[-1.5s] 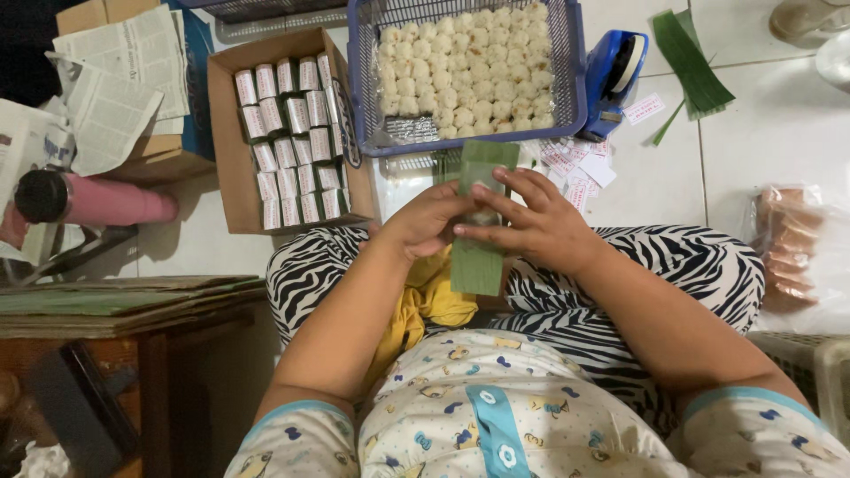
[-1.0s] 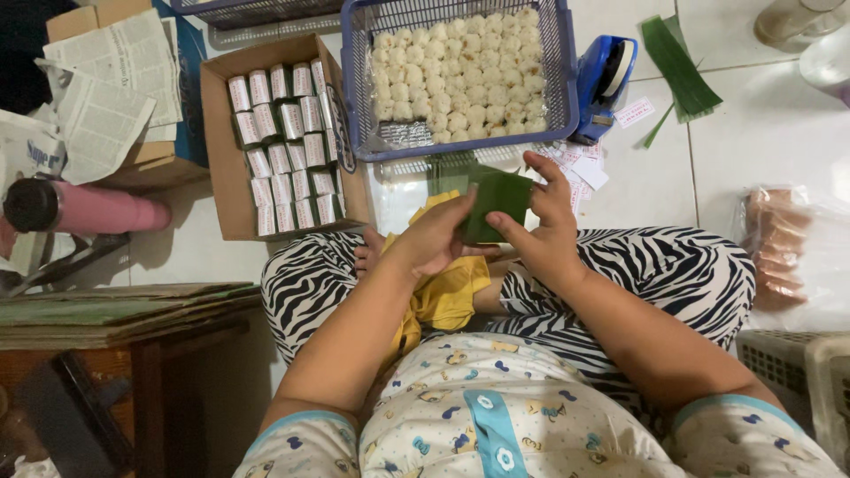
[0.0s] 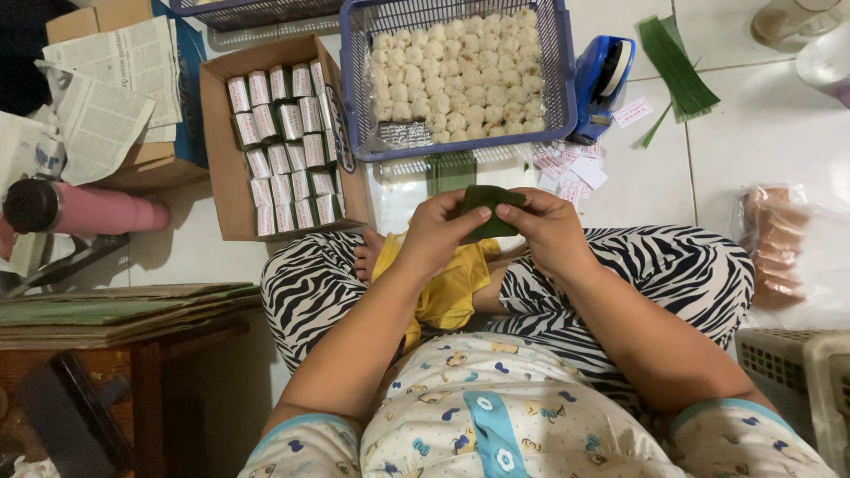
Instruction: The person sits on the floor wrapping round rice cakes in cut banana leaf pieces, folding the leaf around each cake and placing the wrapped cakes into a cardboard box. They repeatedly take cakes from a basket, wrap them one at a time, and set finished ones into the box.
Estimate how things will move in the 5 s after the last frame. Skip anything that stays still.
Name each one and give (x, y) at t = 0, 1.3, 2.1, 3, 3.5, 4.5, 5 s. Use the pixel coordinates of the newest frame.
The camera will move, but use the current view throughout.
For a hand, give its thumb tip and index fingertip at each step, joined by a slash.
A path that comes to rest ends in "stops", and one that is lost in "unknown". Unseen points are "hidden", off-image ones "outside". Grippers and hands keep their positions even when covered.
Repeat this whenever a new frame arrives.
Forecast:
banana leaf rice cake packet: (491, 210) (482, 205) (500, 188) (490, 188) (484, 193) (444, 194) (447, 197)
left hand: (482, 211)/(484, 200) (476, 221)/(476, 194) (415, 183)/(386, 185) (489, 204)/(479, 184) (480, 193)/(470, 185) (442, 201)/(433, 179) (448, 203)/(438, 179)
right hand: (501, 209)/(498, 198) (491, 219)/(488, 201) (507, 187)/(506, 178) (500, 191)/(493, 185) (498, 195)/(486, 188) (542, 175)/(554, 155) (551, 175)/(563, 168)

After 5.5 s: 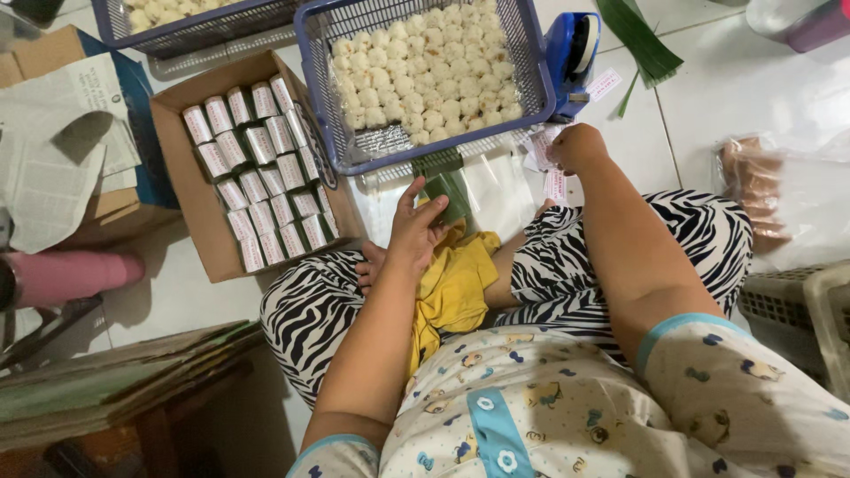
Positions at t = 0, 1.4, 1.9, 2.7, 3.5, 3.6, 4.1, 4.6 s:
banana leaf rice cake packet: (444, 199) (447, 200) (443, 196) (442, 194) (445, 204) (453, 214) (458, 210) (467, 208)
white paper label with red print: hidden (470, 193) (460, 192) (448, 195) (448, 208) (457, 219) (463, 212) (468, 216)
left hand: (441, 201)/(423, 181) (450, 204)/(424, 177) (448, 203)/(422, 175) (450, 204)/(422, 175) (449, 209)/(434, 179) (455, 215)/(451, 193) (453, 212)/(446, 194) (468, 208)/(464, 194)
right hand: (541, 152)/(549, 154) (481, 190)/(485, 191) (472, 189)/(476, 187) (461, 202)/(466, 197) (470, 205)/(458, 189) (473, 210)/(452, 195) (504, 188)/(521, 144) (481, 212)/(479, 194)

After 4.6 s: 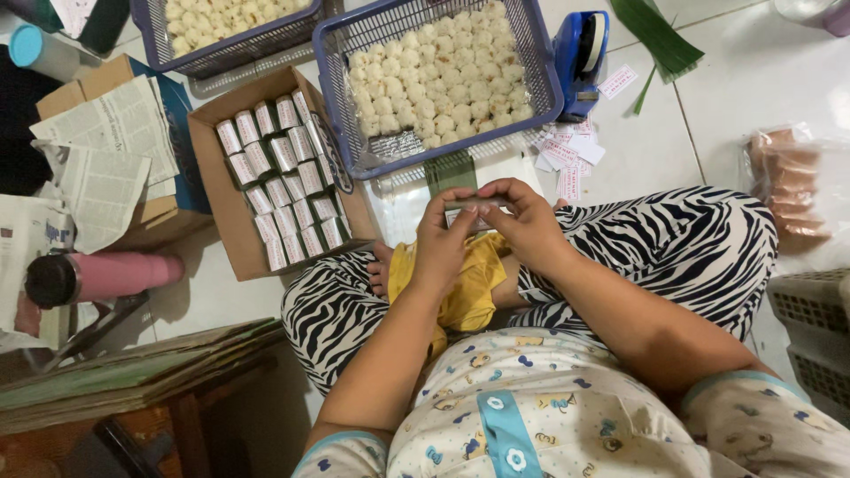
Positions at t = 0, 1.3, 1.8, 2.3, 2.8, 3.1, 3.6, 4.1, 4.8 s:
banana leaf rice cake packet: (471, 208) (465, 225) (452, 224) (460, 212) stops
white paper label with red print: (473, 216) hidden hidden hidden hidden hidden hidden hidden (459, 201)
left hand: (472, 209)/(468, 195) (464, 244)/(456, 217) (464, 235)/(454, 214) (459, 219)/(453, 204) (461, 217)/(454, 203) (461, 217)/(454, 204) (469, 225)/(458, 201) (468, 221)/(455, 200) (454, 232)/(453, 207)
right hand: (485, 212)/(483, 195) (469, 238)/(469, 208) (475, 230)/(463, 215) (584, 85)/(584, 95) (583, 108)/(581, 106) (549, 140)/(558, 128) (483, 210)/(484, 159) (498, 195)/(500, 173) (476, 215)/(490, 180)

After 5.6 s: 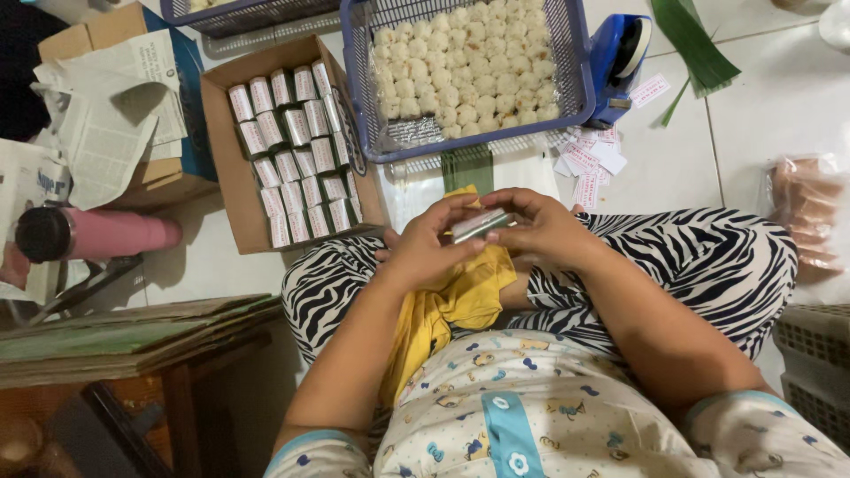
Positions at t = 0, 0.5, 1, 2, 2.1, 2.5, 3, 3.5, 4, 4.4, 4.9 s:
banana leaf rice cake packet: (481, 224) (290, 154) (284, 160) (267, 172) stops
white paper label with red print: (479, 220) (364, 185) (284, 160) (267, 172) stops
clear plastic sheet: hidden hidden hidden (506, 161) (499, 161) (541, 99) (485, 108) (492, 91) (467, 102) (486, 111) (470, 98)
left hand: (479, 247)/(474, 205) (314, 160)/(269, 141) (310, 153)/(289, 157) (499, 190)/(499, 190) (496, 188)/(500, 187) (473, 188)/(481, 196) (503, 207)/(507, 205) (505, 205)/(509, 208) (508, 206)/(511, 208) (492, 198)/(490, 193) (468, 186)/(437, 143)
right hand: (490, 237)/(482, 204) (509, 196)/(513, 171) (547, 171)/(568, 160) (531, 161)/(524, 161) (532, 158)/(523, 158) (589, 57)/(590, 68) (460, 120)/(458, 117) (437, 135)/(458, 114) (445, 121)/(467, 121) (434, 128)/(451, 122) (457, 127)/(462, 125)

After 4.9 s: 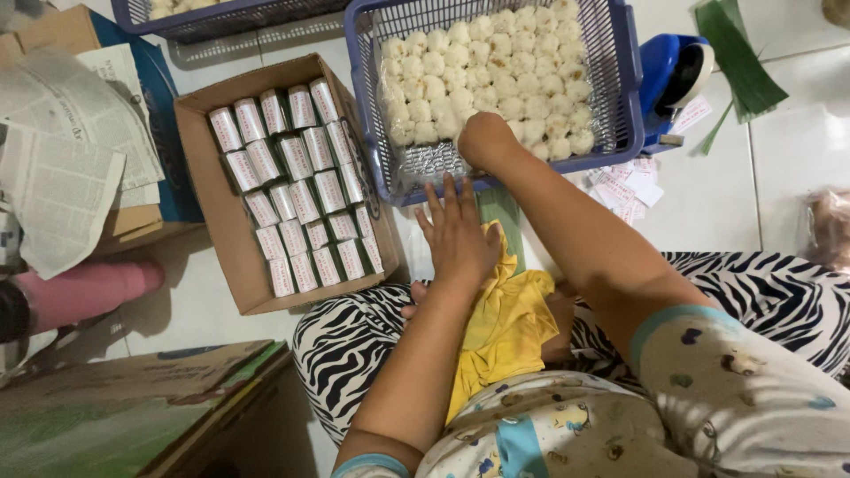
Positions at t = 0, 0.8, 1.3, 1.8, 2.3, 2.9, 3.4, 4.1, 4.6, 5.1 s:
clear plastic sheet: (489, 117) (482, 118) (477, 119) (435, 154) (514, 217) (537, 296) (550, 310) (566, 303) (549, 285) (523, 263)
round white rice cake: hidden hidden hidden (432, 169) (524, 207) (525, 259) (536, 272) (558, 302) (546, 288) (519, 276)
left hand: (497, 228)/(461, 179) (501, 235)/(465, 179) (500, 249)/(462, 194) (500, 244)/(463, 195) (484, 227)/(477, 213) (490, 244)/(520, 234) (505, 250)/(543, 238) (527, 269)/(566, 261) (569, 315)/(560, 274) (534, 287)/(536, 262)
right hand: (474, 149)/(479, 146) (501, 75)/(495, 55) (452, 165)/(444, 158) (432, 177)/(428, 168) (540, 212)/(504, 196) (550, 277)/(550, 226) (601, 316)/(593, 233) (596, 298)/(590, 280) (577, 279)/(574, 266) (630, 171)/(623, 157)

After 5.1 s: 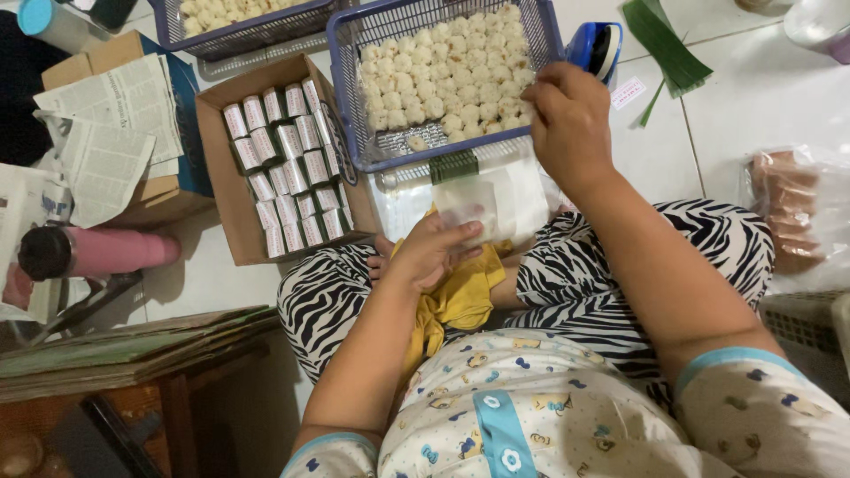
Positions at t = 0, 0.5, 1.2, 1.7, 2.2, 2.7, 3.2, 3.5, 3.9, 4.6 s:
clear plastic sheet: (467, 208) (472, 192) (464, 214) (464, 217) (475, 207) (512, 156) (506, 155) (511, 157) (504, 162) (486, 180)
round white rice cake: (465, 220) (472, 210) (464, 221) (465, 219) (477, 207) (513, 155) (506, 154) (512, 157) (504, 161) (484, 176)
cut banana leaf piece: (454, 170) (454, 170) (454, 170) (454, 170) (454, 170) (454, 170) (454, 170) (468, 180) (469, 184) (491, 190)
left hand: (475, 226)/(481, 210) (460, 209)/(468, 192) (479, 224)/(484, 210) (466, 211)/(475, 201) (451, 191)/(471, 182) (467, 184)/(430, 178) (451, 175)/(436, 179) (464, 182)/(445, 185) (452, 177)/(442, 185) (458, 180)/(475, 168)
right hand: (534, 112)/(524, 98) (501, 211)/(502, 206) (482, 201)/(486, 194) (500, 239)/(483, 212) (503, 226)/(495, 199) (522, 163)/(522, 151) (513, 160)/(513, 151) (520, 165)/(520, 155) (512, 165)/(511, 154) (499, 186)/(493, 173)

